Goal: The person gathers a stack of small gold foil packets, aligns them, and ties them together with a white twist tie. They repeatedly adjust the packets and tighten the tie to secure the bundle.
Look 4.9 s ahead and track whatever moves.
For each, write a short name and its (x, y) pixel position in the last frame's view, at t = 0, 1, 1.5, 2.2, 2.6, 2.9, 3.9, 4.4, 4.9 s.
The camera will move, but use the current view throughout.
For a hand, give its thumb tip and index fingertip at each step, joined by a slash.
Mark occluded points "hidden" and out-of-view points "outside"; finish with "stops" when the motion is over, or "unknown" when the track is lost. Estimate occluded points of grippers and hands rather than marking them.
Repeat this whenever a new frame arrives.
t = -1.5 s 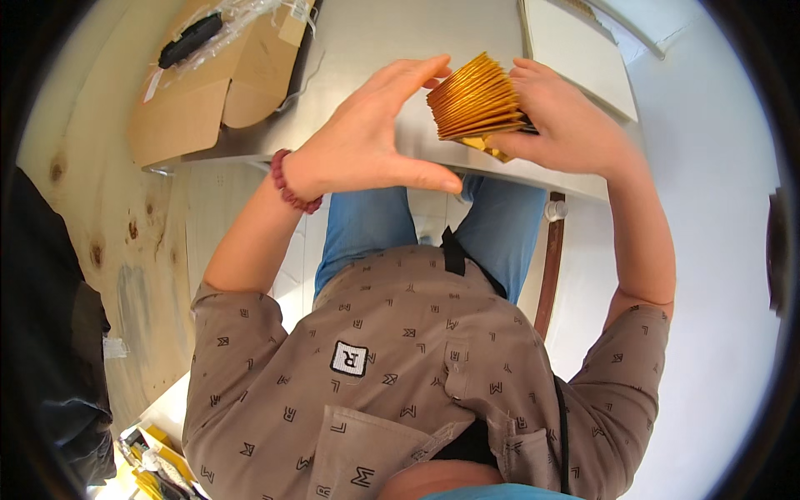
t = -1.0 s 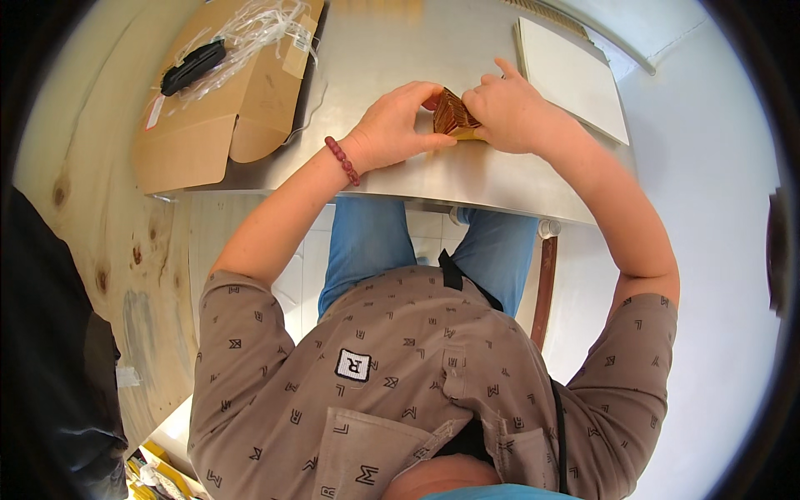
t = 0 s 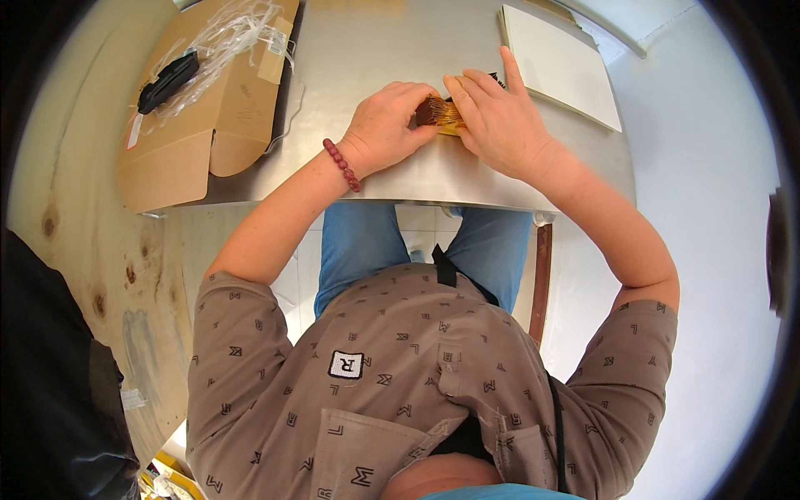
stack of folded gold foil packets: (444, 115) (444, 81) (486, 58) (427, 95) (417, 102) (414, 99) (414, 98) (416, 83) (437, 63)
left hand: (432, 123)/(434, 96) (431, 85)/(429, 47) (468, 104)/(433, 33) (422, 134)/(383, 64) (416, 112)/(402, 95) (413, 111)/(396, 88) (411, 108)/(398, 88) (408, 97)/(391, 79) (416, 89)/(406, 74)
right hand: (465, 116)/(455, 80) (451, 96)/(460, 81) (479, 80)/(460, 55) (436, 102)/(445, 90) (432, 110)/(432, 87) (441, 105)/(424, 70) (442, 103)/(426, 79) (446, 85)/(441, 33) (440, 97)/(434, 69)

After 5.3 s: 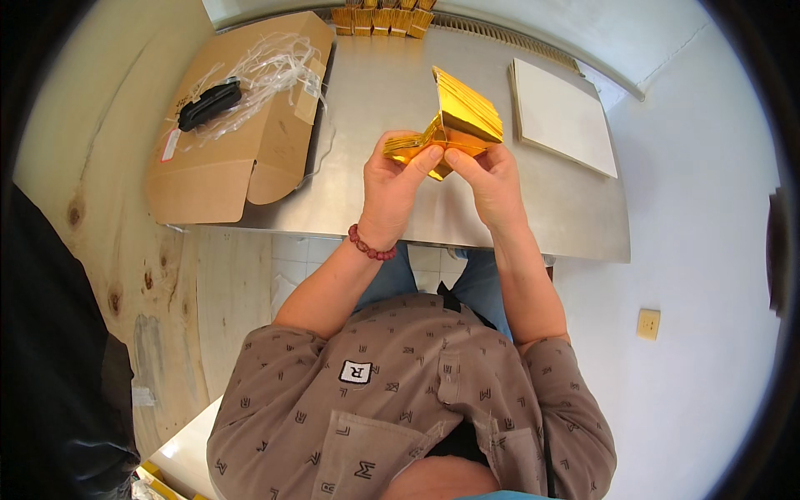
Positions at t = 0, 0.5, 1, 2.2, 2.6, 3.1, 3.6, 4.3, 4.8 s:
stack of folded gold foil packets: (450, 127) (446, 136) (435, 141) (481, 115) (499, 105) (490, 103) (504, 175) (524, 167) (501, 149)
left hand: (433, 151)/(425, 136) (431, 170)/(422, 120) (422, 167)/(424, 139) (419, 116)/(413, 90) (501, 158)/(464, 109) (468, 131)/(452, 104) (467, 183)/(479, 142) (498, 202)/(491, 141) (486, 191)/(465, 141)
right hand: (447, 152)/(449, 127) (444, 166)/(453, 138) (438, 174)/(451, 147) (483, 129)/(472, 116) (504, 121)/(473, 107) (483, 139)/(463, 126) (493, 198)/(493, 145) (504, 193)/(512, 161) (493, 175)/(491, 155)

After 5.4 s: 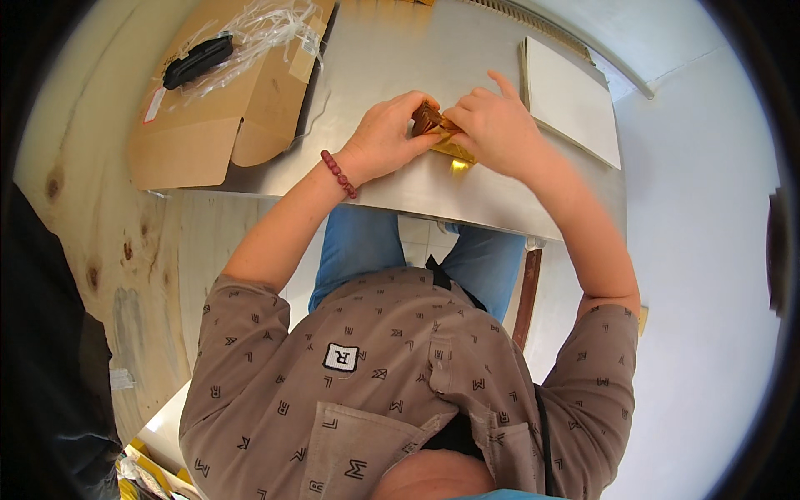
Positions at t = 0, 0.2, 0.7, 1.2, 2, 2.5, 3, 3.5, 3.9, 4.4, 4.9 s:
stack of folded gold foil packets: (441, 130) (443, 128) (441, 129) (469, 104) (517, 100) (532, 135) (542, 138) (533, 149) (534, 152) stops
left hand: (434, 136)/(435, 108) (434, 137)/(433, 108) (433, 140)/(434, 108) (466, 138)/(436, 88) (488, 131)/(481, 82) (483, 152)/(530, 104) (494, 150)/(540, 104) (492, 166)/(529, 113) (491, 171)/(527, 116) (494, 170)/(533, 117) (486, 168)/(526, 120)
right hand: (463, 132)/(453, 115) (467, 137)/(455, 103) (468, 142)/(456, 109) (469, 124)/(460, 114) (492, 138)/(490, 104) (548, 182)/(597, 123) (565, 174)/(602, 130) (565, 172)/(593, 137) (568, 179)/(599, 142) (556, 184)/(592, 141) (554, 189)/(586, 134)

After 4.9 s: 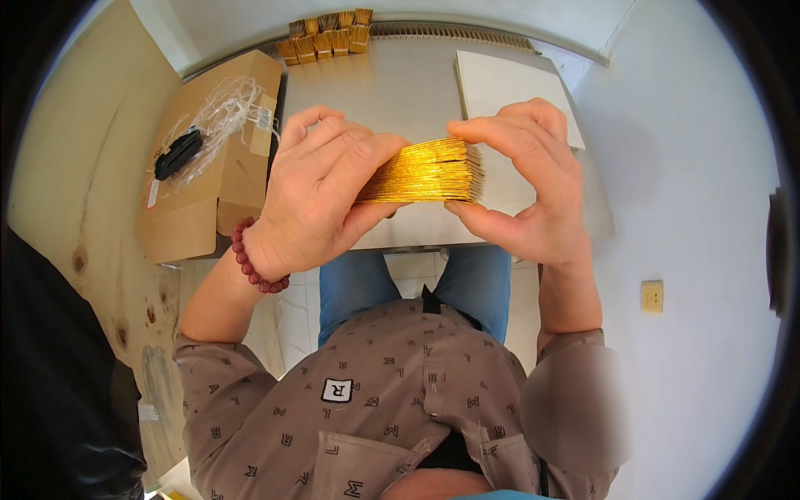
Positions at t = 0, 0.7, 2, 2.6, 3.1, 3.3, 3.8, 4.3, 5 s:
stack of folded gold foil packets: (420, 172) (385, 174) (353, 230) (299, 225) (231, 91) (198, 88) (188, 76) (399, 129) (401, 93)
white plastic tie string: (280, 182) (280, 182) (280, 182) (282, 139) (300, 124) (318, 105) (539, 138) (501, 148) (464, 119)
left hand: (394, 195)/(402, 144) (376, 197)/(367, 155) (338, 244)/(335, 217) (265, 236)/(282, 201) (210, 115)/(229, 91) (178, 107)/(189, 90) (169, 98)/(184, 75) (351, 115)/(412, 97) (376, 88)/(391, 76)
right hand: (462, 194)/(456, 132) (426, 187)/(424, 135) (363, 155)/(358, 140) (297, 143)/(298, 146) (330, 127)/(340, 134) (398, 110)/(408, 119) (531, 112)/(530, 122) (482, 98)/(472, 110) (509, 147)/(505, 156)

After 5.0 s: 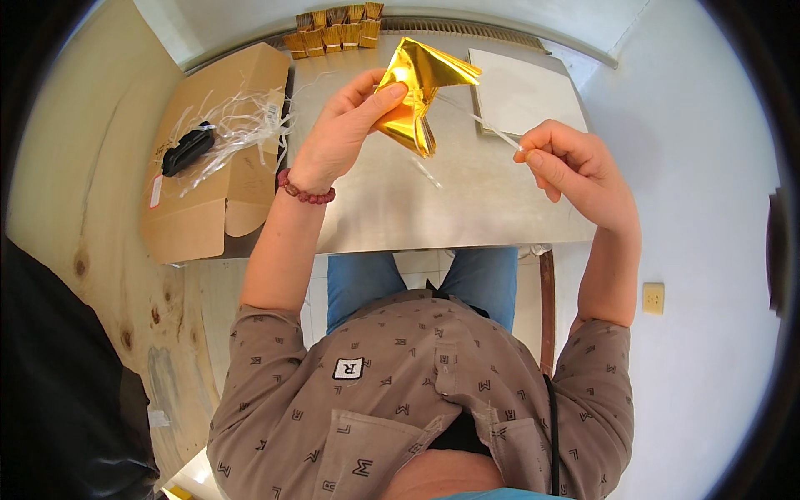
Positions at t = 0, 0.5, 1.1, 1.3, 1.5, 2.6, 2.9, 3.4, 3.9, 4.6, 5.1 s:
stack of folded gold foil packets: (419, 94) (474, 181) (462, 212) (455, 218) (454, 213) (413, 178) (357, 164) (385, 183) (383, 183) (400, 202) (427, 202)
white plastic tie string: (490, 127) (485, 164) (456, 176) (459, 179) (460, 183) (400, 181) (360, 162) (387, 179) (380, 198) (392, 216) (395, 241)
left hand: (395, 88)/(408, 75) (468, 195)/(482, 156) (432, 223)/(462, 192) (431, 221)/(450, 195) (430, 219)/(450, 196) (368, 162)/(408, 146) (326, 172)/(366, 158) (350, 183)/(389, 171) (345, 181)/(388, 169) (362, 189)/(407, 178) (387, 188)/(420, 182)
right hand: (530, 156)/(524, 164) (493, 115)/(503, 120) (452, 136)/(454, 145) (459, 131)/(471, 141) (457, 130)/(471, 140) (503, 90)/(456, 90) (495, 129)/(478, 122) (423, 206)/(409, 200) (432, 203)/(428, 203) (423, 194)/(401, 160) (415, 194)/(397, 172)

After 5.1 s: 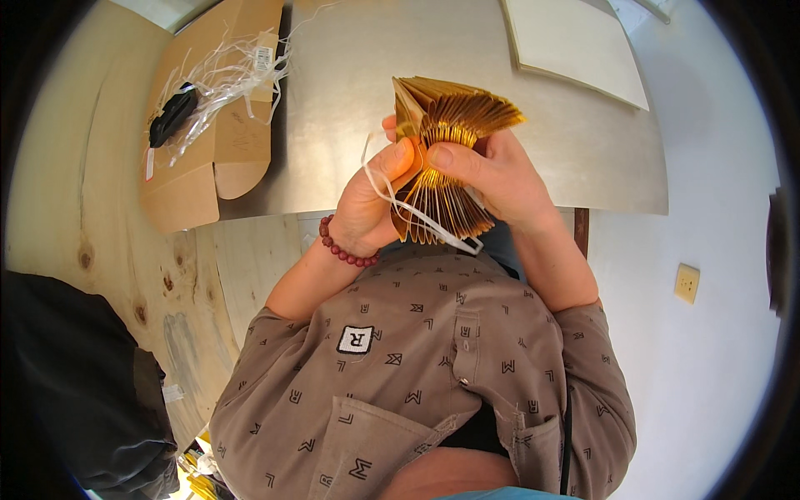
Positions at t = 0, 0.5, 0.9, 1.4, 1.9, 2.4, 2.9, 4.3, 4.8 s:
stack of folded gold foil packets: (445, 155) (397, 100) (405, 138) (422, 151) (394, 140) (405, 152) (388, 125) (452, 110) (448, 94)
white plastic tie string: (402, 206) (402, 149) (419, 124) (439, 144) (438, 140) (442, 148) (444, 133) (451, 130) (464, 115)
left hand: (394, 138)/(438, 128) (337, 103)/(397, 84) (356, 130)/(413, 116) (371, 133)/(426, 122) (347, 122)/(399, 93) (359, 127)/(415, 112) (345, 118)/(390, 97) (428, 107)/(436, 87) (420, 92)/(427, 74)
right hand: (426, 149)/(407, 117) (451, 227)/(427, 169) (497, 165)/(471, 175) (491, 170)/(478, 191) (527, 145)/(528, 173) (518, 137)/(532, 169) (537, 135)/(512, 150) (481, 175)/(470, 156) (513, 171)/(501, 162)

